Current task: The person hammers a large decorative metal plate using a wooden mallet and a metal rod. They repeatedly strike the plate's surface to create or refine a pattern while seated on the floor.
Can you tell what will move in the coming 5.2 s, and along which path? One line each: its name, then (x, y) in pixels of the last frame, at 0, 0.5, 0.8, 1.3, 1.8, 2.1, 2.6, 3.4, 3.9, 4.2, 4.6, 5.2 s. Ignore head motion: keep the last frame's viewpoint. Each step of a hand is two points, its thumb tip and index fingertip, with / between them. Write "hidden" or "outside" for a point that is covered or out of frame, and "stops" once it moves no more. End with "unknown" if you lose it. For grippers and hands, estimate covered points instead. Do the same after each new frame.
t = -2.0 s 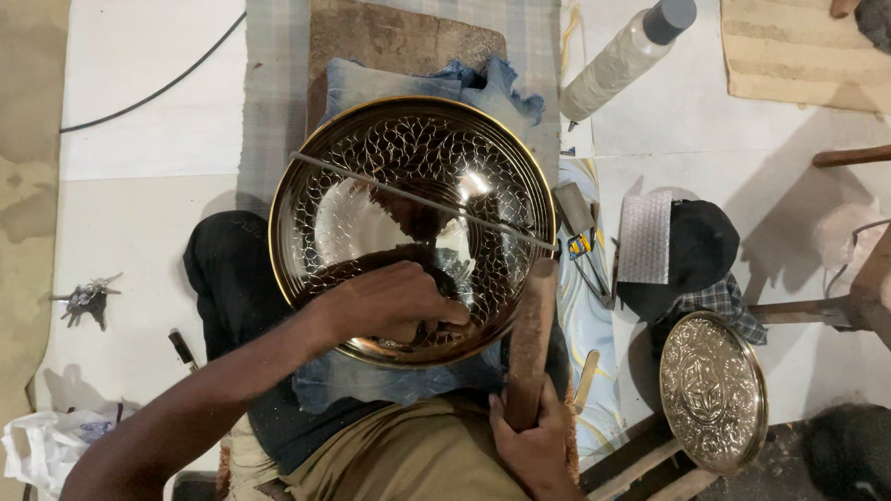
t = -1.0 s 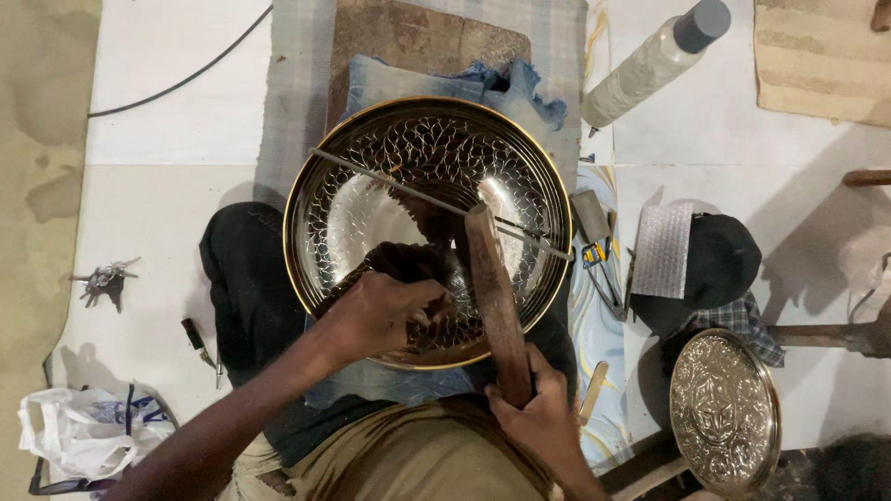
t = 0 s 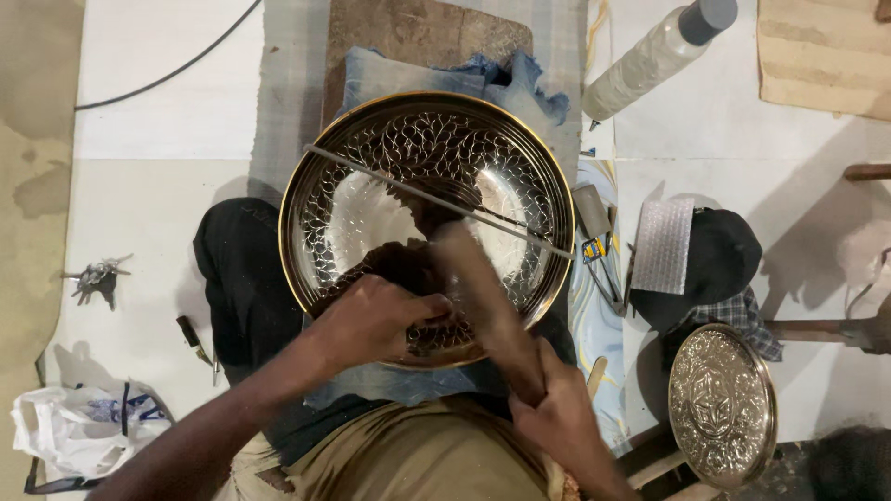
wooden mallet stick: (487, 309) (413, 275) (376, 253) (381, 299) (271, 273) (258, 295) (295, 326) (504, 318) (514, 343) (476, 330) (481, 339) (468, 284)
small metal chisel: (445, 306) (408, 314) (401, 309) (399, 333) (348, 322) (353, 325) (376, 315) (415, 299) (429, 328) (437, 336) (432, 339) (404, 309)
left hand: (403, 326)/(450, 306) (399, 334)/(411, 298) (397, 340)/(393, 300) (406, 338)/(396, 315) (356, 344)/(343, 311) (364, 346)/(344, 307) (368, 349)/(356, 329) (373, 322)/(415, 288) (380, 320)/(430, 325) (380, 319)/(437, 331) (384, 323)/(431, 340) (363, 331)/(401, 303)
right hand: (508, 389)/(520, 356) (521, 349)/(507, 291) (510, 324)/(497, 285) (492, 323)/(465, 263) (419, 334)/(404, 292) (414, 328)/(394, 287) (419, 334)/(386, 279) (452, 404)/(472, 373) (451, 406)/(480, 386) (455, 404)/(482, 385) (454, 413)/(478, 395) (467, 384)/(483, 351)

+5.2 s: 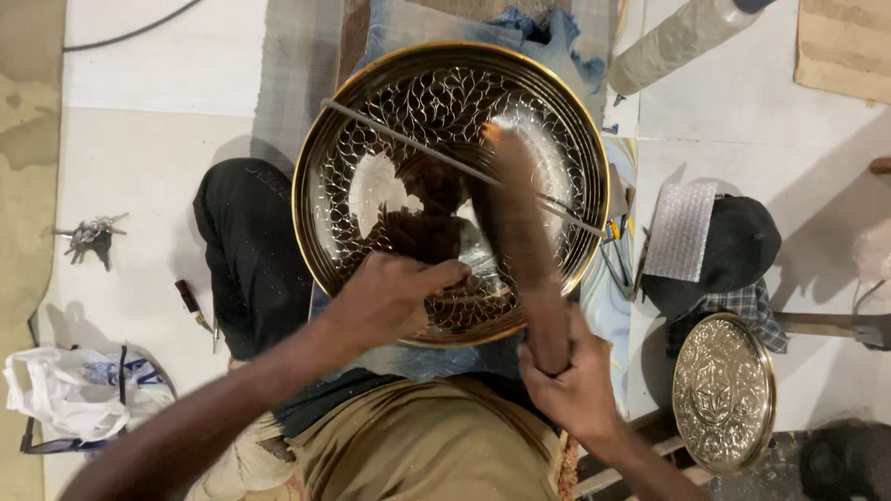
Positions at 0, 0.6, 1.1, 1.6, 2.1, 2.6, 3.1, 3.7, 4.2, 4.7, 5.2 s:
wooden mallet stick: (530, 250) (419, 236) (454, 199) (466, 207) (489, 280) (543, 298) (600, 342) (556, 299) (575, 217) (478, 254) (520, 224)
small metal chisel: (462, 273) (414, 290) (441, 271) (466, 271) (481, 281) (497, 292) (497, 309) (488, 300) (508, 258) (461, 296) (500, 259)
left hand: (417, 293)/(460, 266) (412, 290)/(416, 269) (414, 298)/(439, 262) (425, 308)/(458, 268) (430, 299)/(484, 292) (434, 286)/(493, 288) (442, 289)/(480, 298) (430, 288)/(491, 292) (467, 287)/(500, 252) (460, 287)/(468, 248) (468, 289)/(493, 255)
right hand: (525, 351)/(544, 319) (543, 320)/(527, 278) (509, 316)/(516, 275) (518, 318)/(535, 278) (514, 369)/(541, 336) (491, 387)/(512, 361) (505, 382)/(534, 368) (505, 375)/(528, 358) (583, 334)/(599, 299) (608, 315)/(604, 265) (583, 323)/(595, 286)

